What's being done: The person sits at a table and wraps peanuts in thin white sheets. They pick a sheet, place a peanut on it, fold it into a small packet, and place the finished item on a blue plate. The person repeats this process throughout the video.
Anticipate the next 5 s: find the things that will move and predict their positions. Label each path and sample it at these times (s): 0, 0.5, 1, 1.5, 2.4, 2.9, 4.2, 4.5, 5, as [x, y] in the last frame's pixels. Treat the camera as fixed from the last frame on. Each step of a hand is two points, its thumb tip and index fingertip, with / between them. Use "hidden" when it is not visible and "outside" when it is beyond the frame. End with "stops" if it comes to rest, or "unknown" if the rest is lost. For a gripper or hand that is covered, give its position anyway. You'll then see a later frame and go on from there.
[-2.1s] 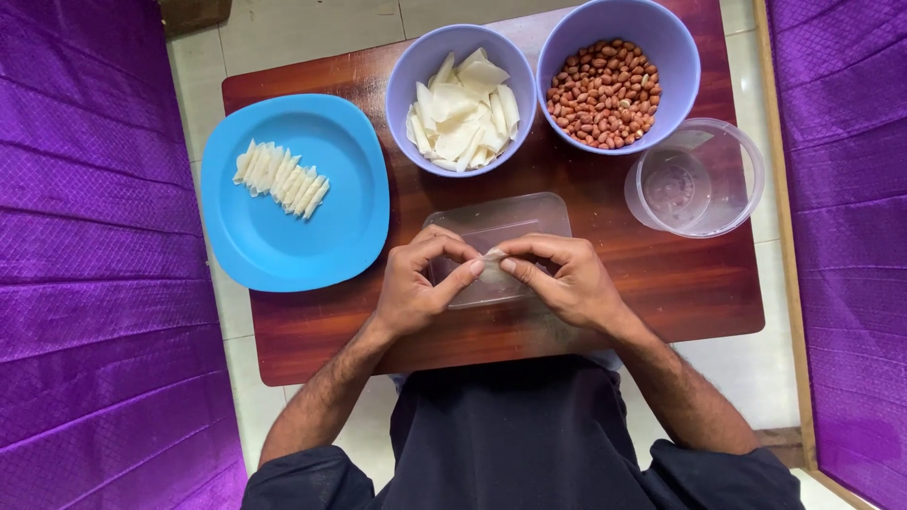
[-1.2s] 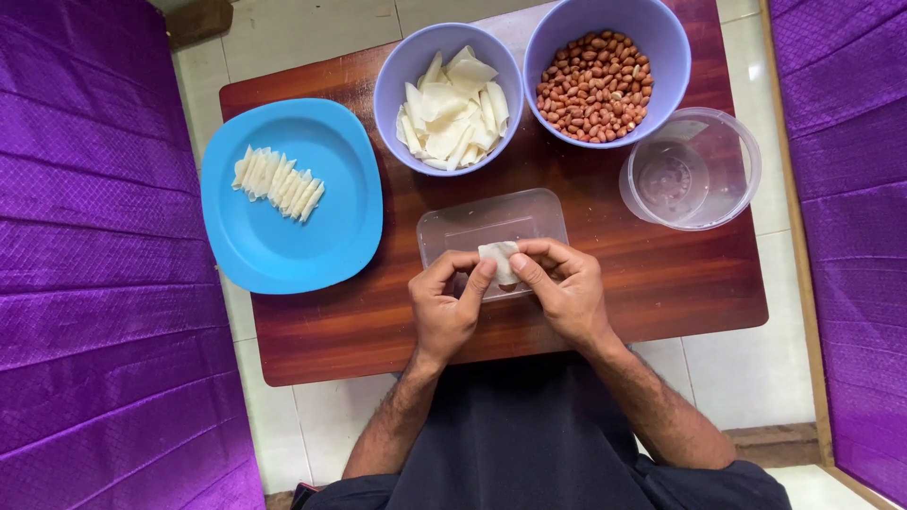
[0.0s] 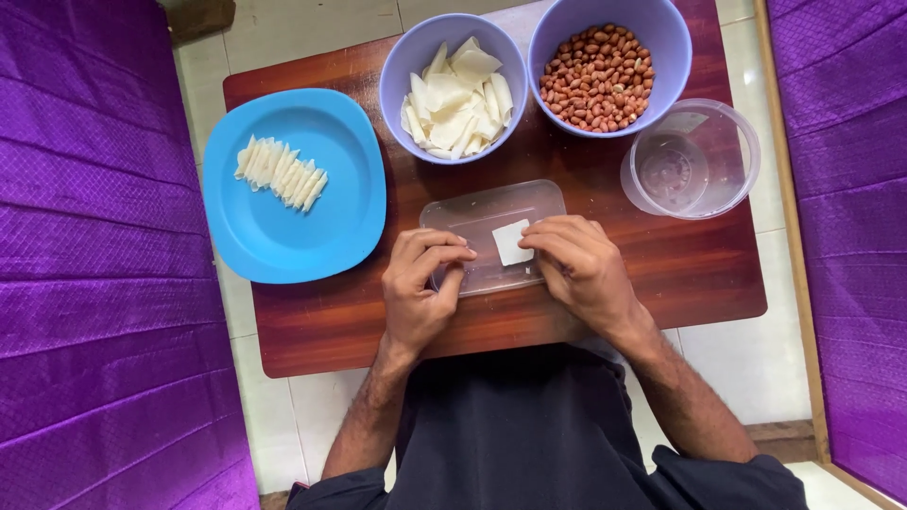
thin white square sheet: [512, 242] [497, 240] [499, 244] [505, 241] [504, 243] [504, 243] [492, 228] stops
small peanut: hidden hidden hidden hidden hidden [594, 70] [496, 243] [493, 245] hidden
left hand: [460, 255]/[473, 257] [485, 265]/[496, 257] [497, 266]/[501, 256] [506, 268]/[508, 252] [573, 82]/[581, 77] [597, 52]/[604, 39] [484, 245]/[480, 245] stops
right hand: [540, 246]/[523, 243] [506, 259]/[504, 252] [607, 178]/[596, 163] [602, 91]/[598, 98] [633, 69]/[624, 85] [592, 70]/[573, 62] [505, 247]/[502, 241] stops

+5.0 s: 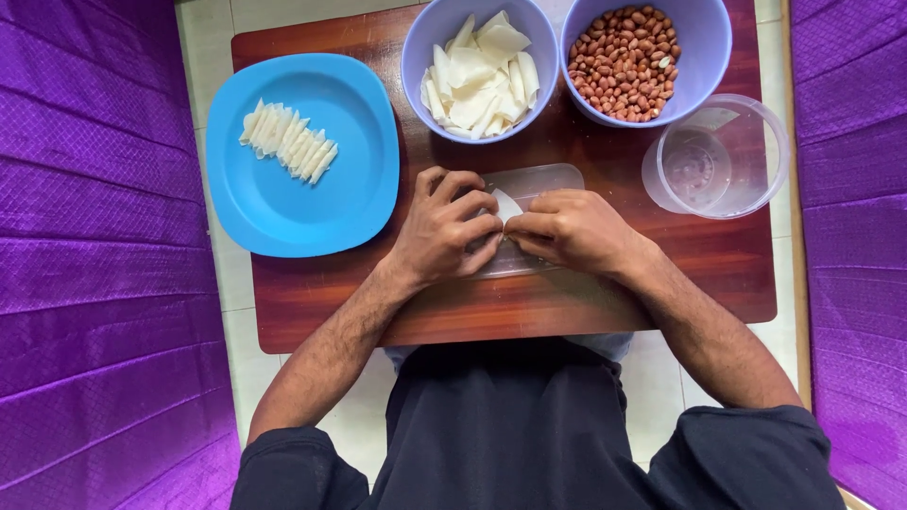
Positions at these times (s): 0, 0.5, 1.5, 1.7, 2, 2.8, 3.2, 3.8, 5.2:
left hand: [500, 231]/[496, 230] [498, 232]/[499, 230] [495, 235]/[500, 232] [491, 236]/[499, 230] [493, 243]/[500, 235] [500, 234]/[494, 232] [502, 236]/[495, 233] [502, 231]/[499, 226] [500, 220]/[507, 210]
right hand: [519, 234]/[518, 231] [516, 236]/[520, 236] [512, 235]/[517, 233] [509, 240]/[514, 234] [502, 248]/[519, 246] [512, 231]/[514, 232] [510, 236]/[519, 237] [508, 237]/[519, 236] [515, 223]/[514, 215]

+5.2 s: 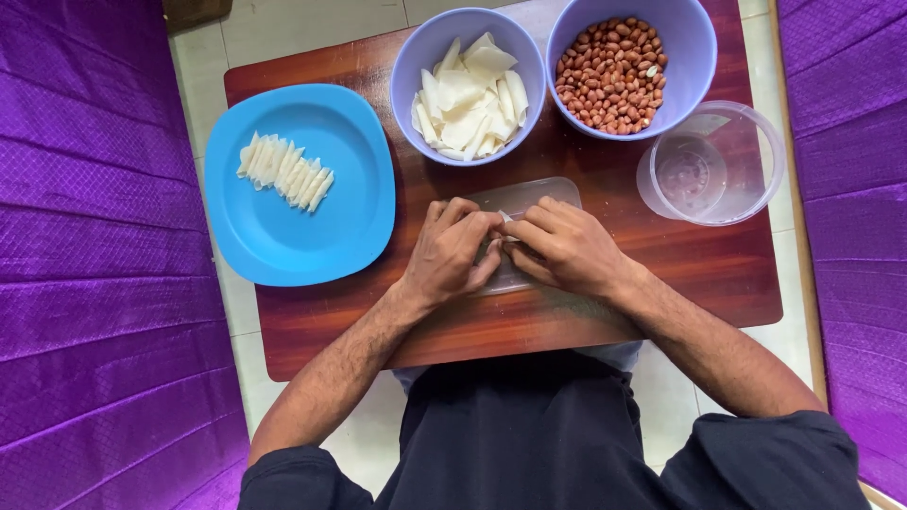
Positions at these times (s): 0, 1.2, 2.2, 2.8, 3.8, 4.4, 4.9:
thin white square sheet: [505, 221] [499, 225] [500, 225] [488, 189] [489, 183] [492, 185] [481, 181]
left hand: [497, 239]/[502, 229] [493, 235]/[502, 218] [510, 230]/[512, 217] [501, 195]/[478, 163] [492, 197]/[463, 159] [502, 199]/[472, 169] [484, 192]/[457, 171]
right hand: [511, 241]/[510, 233] [513, 230]/[505, 225] [513, 218]/[511, 230] [504, 194]/[503, 190] [495, 200]/[496, 189] [503, 183]/[500, 186] [490, 197]/[493, 184]

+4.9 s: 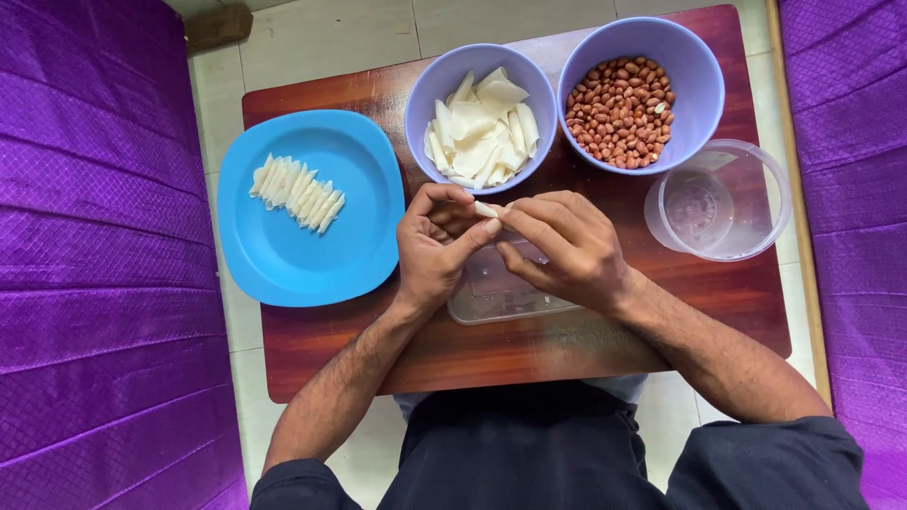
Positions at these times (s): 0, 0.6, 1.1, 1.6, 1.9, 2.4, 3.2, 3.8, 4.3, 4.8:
left hand: [494, 222]/[469, 200] [513, 235]/[485, 202] [504, 229]/[482, 206] [505, 230]/[492, 201] [500, 224]/[477, 207] [501, 227]/[465, 224] [505, 225]/[481, 222] [496, 226]/[471, 209] [514, 236]/[483, 215] [504, 224]/[500, 224]
right hand: [500, 229]/[503, 217] [509, 222]/[510, 224] [506, 224]/[506, 222] [507, 227]/[509, 228] [525, 212]/[530, 214] [524, 212]/[518, 200] [511, 224]/[516, 205] [513, 221]/[515, 208] [514, 226]/[522, 201] [514, 223]/[506, 195]

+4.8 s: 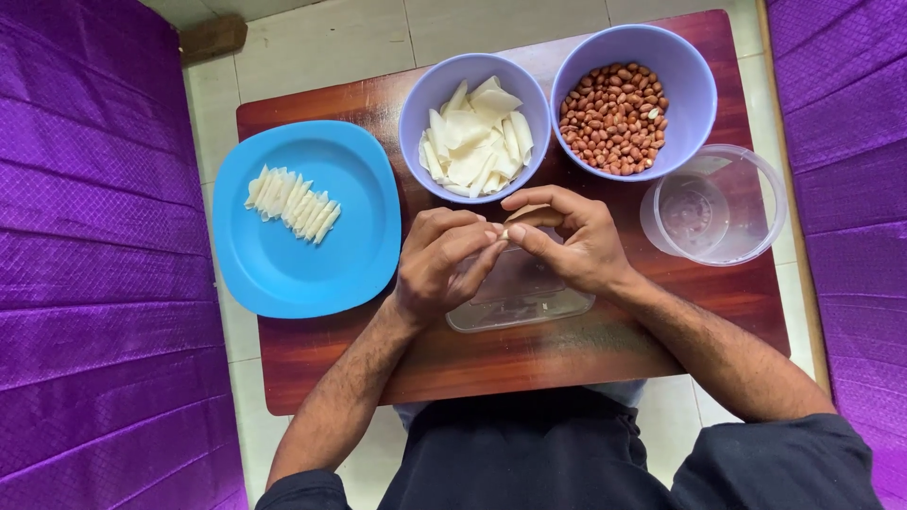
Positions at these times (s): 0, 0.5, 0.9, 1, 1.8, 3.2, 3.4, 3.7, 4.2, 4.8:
thin white square sheet: [505, 231] [506, 229] [505, 230] [502, 234] [504, 240] [484, 234] [494, 240] [495, 240] [494, 237] [498, 232]
left hand: [502, 237]/[498, 237] [501, 230]/[485, 208] [499, 234]/[482, 215] [498, 236]/[482, 217] [512, 252]/[489, 207] [491, 234]/[467, 219] [497, 239]/[469, 225] [500, 241]/[469, 233] [499, 239]/[465, 239] [503, 236]/[476, 241]
right hand: [512, 234]/[503, 206] [504, 235]/[500, 221] [506, 233]/[503, 218] [502, 236]/[496, 228] [508, 234]/[510, 238] [508, 239]/[503, 235] [513, 235]/[517, 243] [510, 237]/[514, 245] [532, 219]/[531, 217] [508, 233]/[504, 225]

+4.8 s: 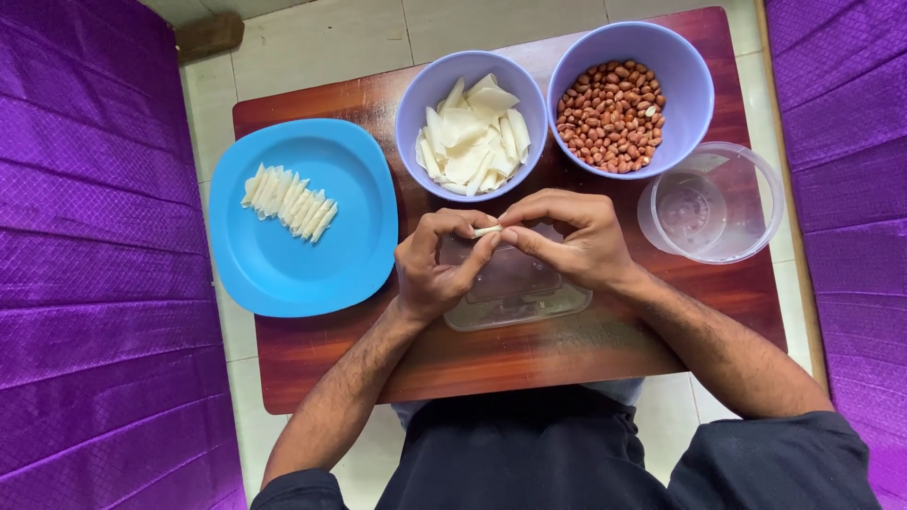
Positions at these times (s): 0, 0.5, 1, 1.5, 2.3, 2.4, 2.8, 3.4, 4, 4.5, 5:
left hand: [499, 233]/[473, 239] [496, 236]/[464, 217] [500, 241]/[470, 217] [507, 243]/[486, 198] [497, 230]/[497, 224] [496, 228]/[498, 226] [492, 227]/[494, 226] [507, 235]/[502, 223] [499, 232]/[493, 231] [501, 229]/[497, 226] [496, 238]/[455, 198]

